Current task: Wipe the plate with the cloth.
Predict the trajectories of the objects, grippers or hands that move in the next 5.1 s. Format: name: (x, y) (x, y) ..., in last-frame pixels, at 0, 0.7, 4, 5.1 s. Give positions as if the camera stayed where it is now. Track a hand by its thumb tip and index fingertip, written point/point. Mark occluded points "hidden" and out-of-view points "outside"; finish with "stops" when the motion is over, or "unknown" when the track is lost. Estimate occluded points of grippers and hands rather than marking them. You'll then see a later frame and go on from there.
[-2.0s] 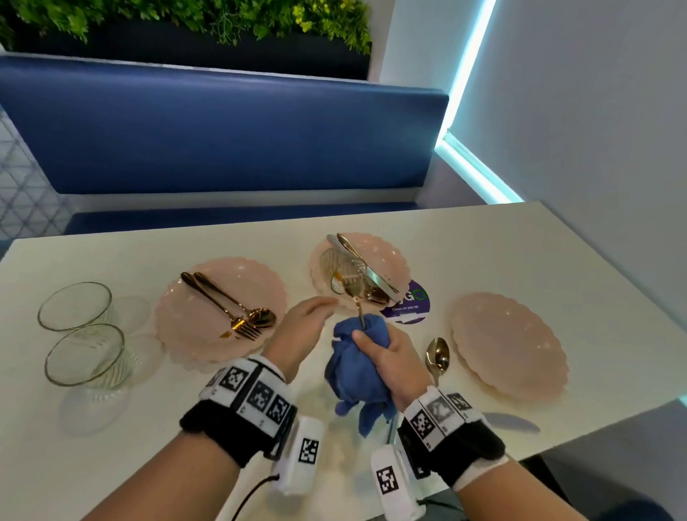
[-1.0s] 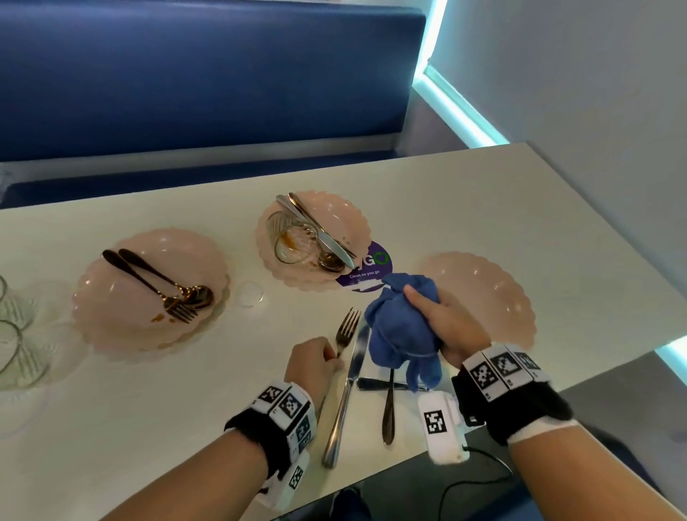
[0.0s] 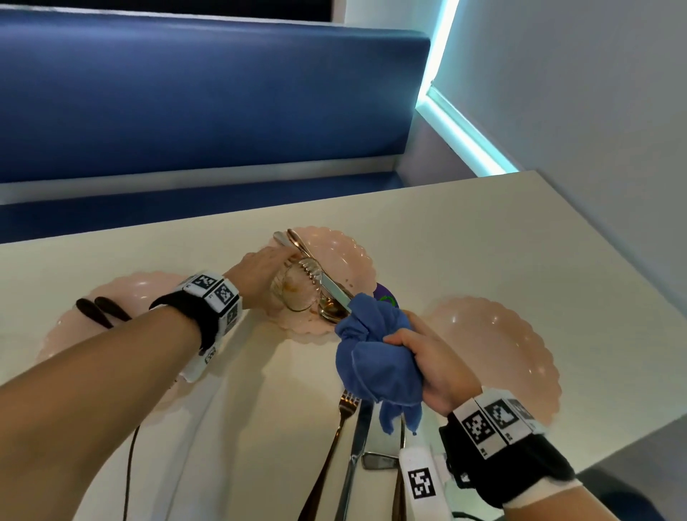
blue cloth: (378, 360) (267, 330) (190, 415) (444, 314)
clear ribbed drinking glass: (296, 281) (241, 312) outside hidden
left hand: (288, 310)/(299, 253) (271, 259)/(271, 292) outside (308, 265)/(305, 252)
right hand: (379, 336)/(372, 315) (241, 351)/(245, 337) (178, 333)/(172, 360) (452, 274)/(434, 268)

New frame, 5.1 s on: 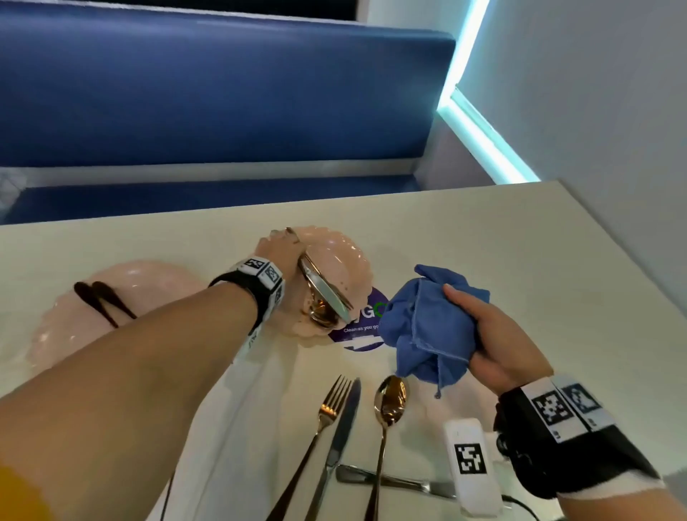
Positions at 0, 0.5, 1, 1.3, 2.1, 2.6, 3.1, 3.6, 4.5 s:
blue cloth: (432, 325) (381, 339) (288, 359) (311, 324) (333, 335) (285, 407) (291, 519) (385, 364) (375, 317)
silver table knife: (317, 279) (294, 292) (281, 319) (273, 357) (331, 375) (296, 315) (244, 359) (291, 444) (288, 448)
gold spoon: (315, 298) (315, 298) (315, 298) (315, 298) (315, 298) (315, 298) (315, 298) (315, 298) (298, 303)
left hand: (304, 264)/(303, 250) (262, 289)/(265, 292) (269, 346)/(258, 353) (258, 376)/(246, 385) (268, 429)/(280, 444) (235, 361)/(237, 372) (251, 342)/(254, 354) (298, 438)/(293, 436) (278, 285)/(278, 284)
right hand: (443, 284)/(425, 276) (395, 291)/(376, 289) (289, 298)/(282, 317) (297, 273)/(302, 292) (376, 290)/(362, 296) (288, 354)/(289, 346) (254, 467)/(269, 480) (365, 312)/(366, 328) (374, 262)/(366, 266)

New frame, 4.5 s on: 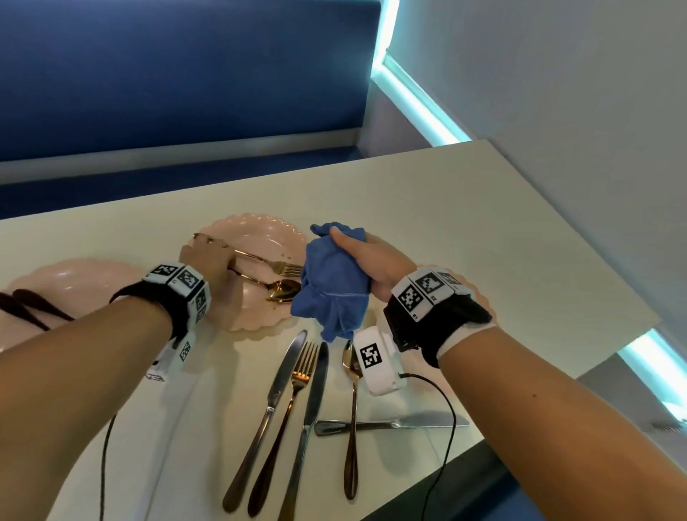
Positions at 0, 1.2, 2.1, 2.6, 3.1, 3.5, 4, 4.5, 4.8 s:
blue cloth: (333, 281) (262, 255) (217, 296) (247, 365) (370, 326) (355, 287) (342, 278) (339, 284) (298, 304)
gold spoon: (255, 280) (233, 326) (228, 275) (234, 321) (283, 372) (308, 404) (308, 418) stops
gold fork: (252, 256) (252, 256) (252, 256) (252, 256) (252, 256) (252, 256) (250, 260) (241, 283) (246, 288)
left hand: (232, 267)/(232, 266) (226, 340)/(237, 351) (226, 329)/(232, 354) (229, 288)/(237, 294) (298, 349)/(299, 356) (323, 384)/(314, 367) (238, 256)/(243, 251) (234, 291)/(228, 301) (244, 297)/(243, 314)
right hand: (325, 228)/(318, 235) (261, 225)/(271, 210) (225, 278)/(223, 278) (222, 348)/(223, 330) (349, 290)/(348, 287) (335, 247)/(339, 246) (333, 237)/(334, 236) (339, 237)/(329, 248) (300, 255)/(285, 271)

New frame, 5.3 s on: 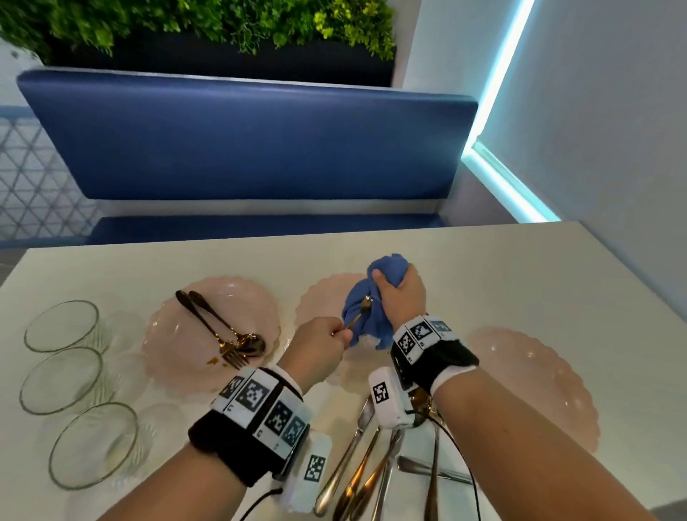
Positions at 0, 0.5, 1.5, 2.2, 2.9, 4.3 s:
blue cloth: (374, 301) (383, 311) (398, 418) (475, 361) (451, 302) (480, 321)
gold fork: (355, 319) (387, 334) (369, 343) (382, 428) (380, 448) hidden
pink scalloped plate: (343, 322) (343, 322) (343, 322) (343, 322) (351, 316) (475, 300)
left hand: (346, 329)/(343, 346) (368, 362)/(374, 378) (362, 320)/(374, 328) (400, 424)/(390, 420) (308, 311)/(295, 309) (413, 253)/(435, 277)
right hand: (377, 269)/(387, 268) (403, 285)/(396, 285) (372, 403)/(375, 390) (485, 300)/(471, 315) (433, 261)/(445, 261) (469, 344)/(460, 300)

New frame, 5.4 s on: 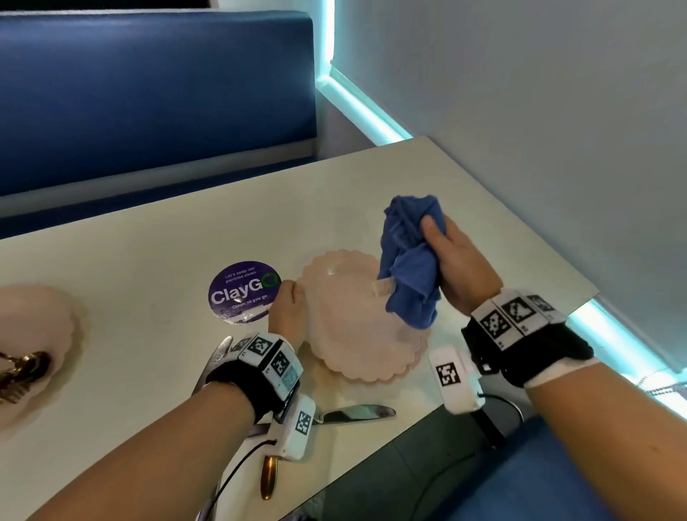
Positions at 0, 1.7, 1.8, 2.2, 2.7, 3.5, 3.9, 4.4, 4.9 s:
blue cloth: (411, 260) (101, 321) (86, 320) outside outside (169, 242) (182, 249) (108, 306) (157, 395)
pink scalloped plate: (363, 315) (380, 302) stops
gold fork: hidden hidden outside outside outside outside (90, 314) (9, 271) outside
right hand: (418, 214)/(404, 210) (79, 269)/(72, 291) (57, 269)/(54, 287) outside outside (146, 203)/(155, 213) (177, 206)/(175, 220) (89, 281)/(82, 282) (109, 383)/(126, 384)

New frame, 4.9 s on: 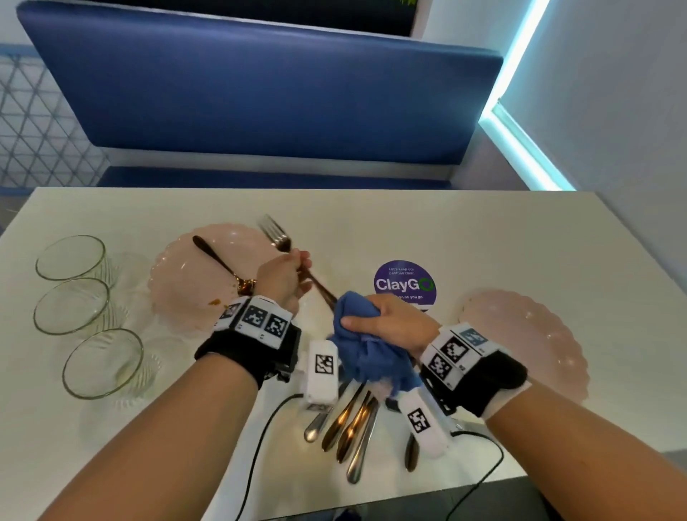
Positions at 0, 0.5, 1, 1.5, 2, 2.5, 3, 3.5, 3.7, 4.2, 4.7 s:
blue cloth: (370, 346) (394, 272) (356, 264) (322, 266) (266, 268) (309, 267) (394, 219) (369, 257) (367, 258) (350, 327) (411, 280)
gold fork: (307, 273) (341, 360) (334, 370) stops
gold spoon: (224, 265) (224, 265) (227, 268) (230, 269) (239, 214) (266, 215) (353, 240) (378, 247) (378, 243) (314, 259) (316, 356)
left hand: (295, 250)/(308, 255) (350, 349)/(346, 347) (236, 255)/(230, 258) (231, 260)/(220, 272) (252, 218)/(247, 222) (231, 165)/(233, 165) (311, 252)/(319, 273) (364, 280)/(366, 295) (363, 280)/(362, 299) (303, 240)/(312, 240) (328, 334)/(328, 347)
right hand: (339, 323)/(349, 328) (397, 221)/(384, 230) (354, 214)/(344, 226) (309, 222)/(301, 234) (244, 251)/(252, 251) (298, 249)/(298, 243) (408, 194)/(400, 201) (380, 240)/(365, 254) (375, 242)/(363, 247) (325, 304)/(330, 307) (403, 243)/(394, 242)

